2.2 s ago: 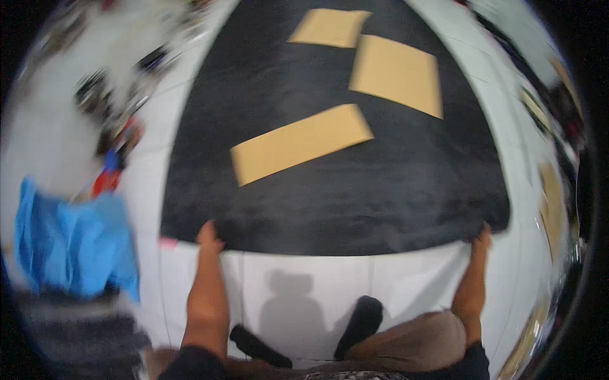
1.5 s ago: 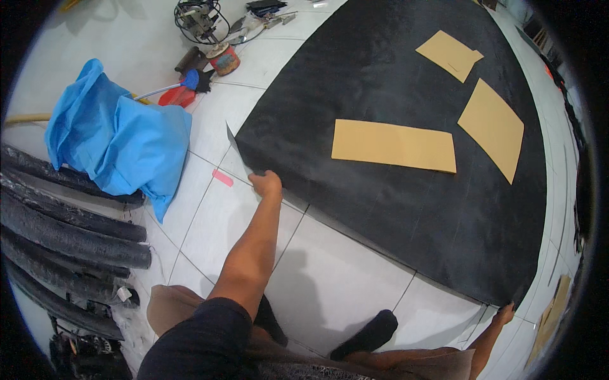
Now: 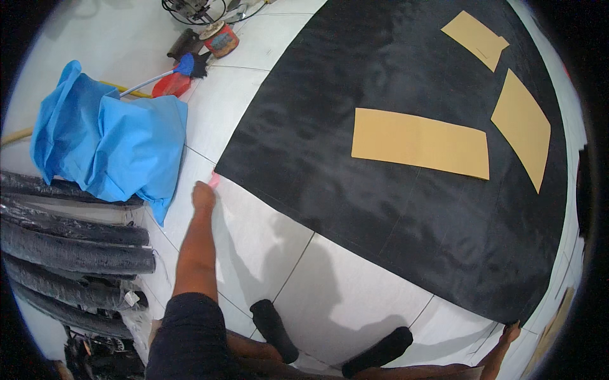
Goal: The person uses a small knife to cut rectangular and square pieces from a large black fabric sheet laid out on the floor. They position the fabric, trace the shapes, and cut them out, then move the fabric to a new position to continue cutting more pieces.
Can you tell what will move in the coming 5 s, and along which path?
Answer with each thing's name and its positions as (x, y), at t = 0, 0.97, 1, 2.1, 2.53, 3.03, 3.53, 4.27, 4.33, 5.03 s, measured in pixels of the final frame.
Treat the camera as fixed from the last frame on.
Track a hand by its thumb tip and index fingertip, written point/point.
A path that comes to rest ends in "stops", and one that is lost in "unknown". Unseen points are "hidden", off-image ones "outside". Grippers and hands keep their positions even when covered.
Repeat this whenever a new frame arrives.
large black fabric sheet: (409, 100) (451, 101) (459, 105) (424, 259) (379, 316) (337, 367) outside outside outside (293, 375)
left hand: (220, 175)/(213, 173) (277, 179)/(262, 187) (288, 177)/(270, 185) (220, 217)/(209, 220) (180, 257)/(168, 254) (156, 311)/(148, 305) (152, 347)/(144, 343) (149, 367)/(142, 363) (148, 367)/(142, 363) (159, 357)/(157, 354)
right hand: (517, 328)/(519, 328) (518, 338)/(515, 337) (520, 339)/(517, 340) outside outside outside outside outside outside outside

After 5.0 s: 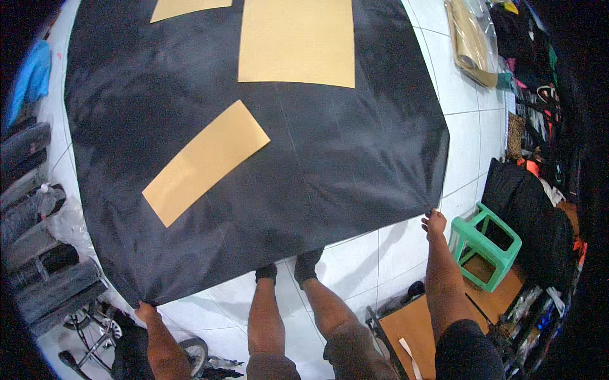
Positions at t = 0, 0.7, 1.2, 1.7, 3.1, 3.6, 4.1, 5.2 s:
large black fabric sheet: (219, 90) (274, 96) (200, 29) outside outside stops
left hand: (140, 297)/(143, 300) (207, 349)/(200, 345) (270, 322)/(257, 319) (286, 332)/(270, 331) outside outside outside (124, 378)/(127, 374)
right hand: (432, 206)/(428, 209) (407, 228)/(408, 231) (414, 182)/(409, 192) (425, 172)/(423, 174) (402, 321)/(407, 314) (280, 306)/(295, 299) (216, 352)/(229, 348) (217, 363)/(231, 355)

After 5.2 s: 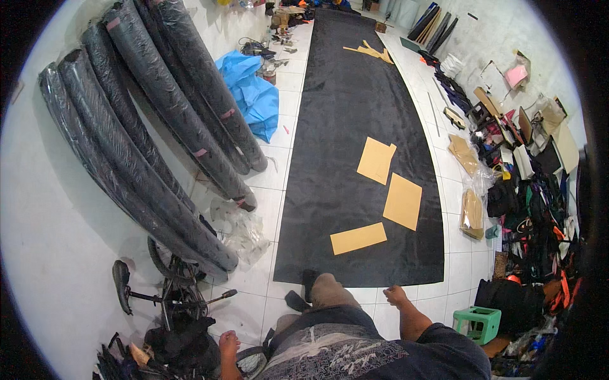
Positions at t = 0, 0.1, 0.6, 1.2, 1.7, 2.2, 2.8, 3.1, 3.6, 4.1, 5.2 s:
large black fabric sheet: (354, 119) (354, 119) (354, 119) (354, 119) (354, 119) (342, 159) (341, 170) (341, 171) (340, 169) (331, 173) (378, 113)
left hand: (234, 332)/(233, 332) (235, 332)/(235, 333) (244, 343)/(245, 344) (246, 345)/(248, 348) (257, 315)/(255, 317) (279, 280)/(271, 279) (271, 277)/(269, 277) (279, 277)/(273, 277) (279, 276)/(276, 279) (276, 277)/(273, 279) (280, 291)/(277, 293)
right hand: (385, 291)/(388, 291) (385, 294)/(389, 294) (387, 292)/(390, 293) (388, 290)/(391, 292) (348, 299)/(351, 298) (341, 319)/(343, 314) (347, 322)/(348, 315) (349, 326)/(349, 318) (351, 325)/(350, 319) (351, 326)/(353, 319) (339, 328)/(339, 323)

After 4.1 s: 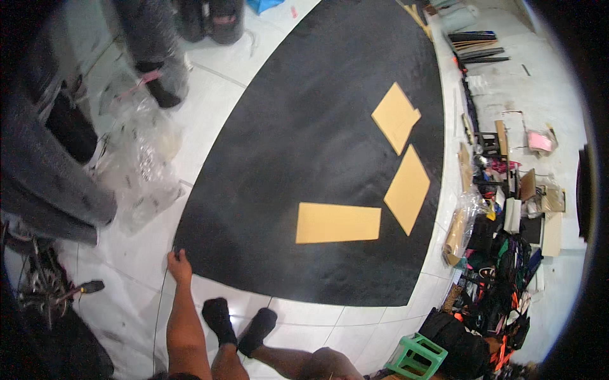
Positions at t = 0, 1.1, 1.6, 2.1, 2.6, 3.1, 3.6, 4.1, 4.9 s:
large black fabric sheet: (352, 100) (413, 74) stops
left hand: (184, 249)/(178, 251) (186, 279)/(179, 279) (144, 364)/(139, 363) outside outside (466, 320)/(458, 315) (462, 295)/(454, 295) (472, 254)/(466, 253) (486, 209)/(481, 215)
right hand: outside outside outside outside outside outside (457, 331)/(454, 333) (502, 252)/(500, 253) (512, 165)/(511, 165)

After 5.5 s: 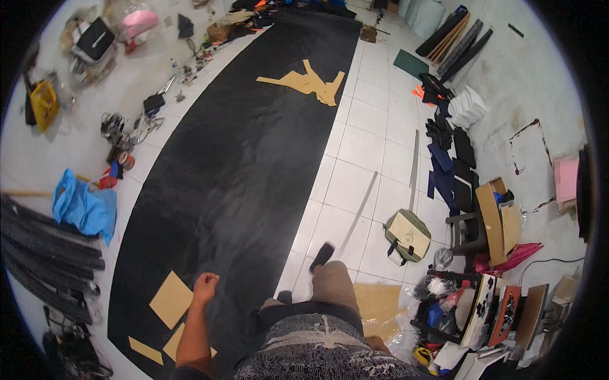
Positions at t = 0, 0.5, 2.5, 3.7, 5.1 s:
left hand: (225, 279)/(223, 280) (313, 216)/(305, 235) (370, 47)/(367, 50) (411, 72)/(414, 74) (405, 74)/(406, 77)
right hand: (365, 335)/(365, 339) (435, 206)/(434, 210) (428, 92)/(428, 95) (382, 43)/(383, 44) (381, 53)/(378, 55)

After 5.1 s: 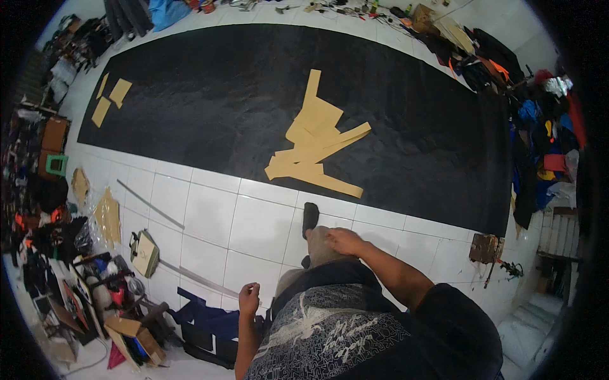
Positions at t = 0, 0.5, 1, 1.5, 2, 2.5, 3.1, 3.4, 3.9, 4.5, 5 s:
long tan cardboard strip: (324, 180) (324, 180) (324, 180) (321, 183) (363, 183) (409, 151) (310, 111) (250, 99) (253, 115) (282, 118) (282, 118)
bunch of tan cardboard strips: (319, 150) (319, 150) (319, 150) (319, 150) (319, 150) (319, 150) (319, 150) (319, 150) (346, 155) (355, 162) (355, 133)
left hand: (257, 285)/(257, 286) (272, 260)/(270, 255) (248, 246)/(253, 247) (269, 186)/(270, 179) (278, 182)/(285, 174) (292, 153)/(294, 148) (307, 125)/(305, 109) (239, 105)/(231, 95) (230, 135)/(225, 124) (270, 133)/(268, 127) (287, 131)/(286, 125)
right hand: (325, 244)/(328, 239) (303, 256)/(307, 252) (292, 228)/(294, 226) (337, 194)/(343, 183) (374, 188)/(377, 188) (407, 160)/(412, 160) (325, 123)/(331, 115) (356, 136)/(358, 134) (349, 141)/(366, 143) (365, 140)/(371, 141) (375, 120)/(381, 119)

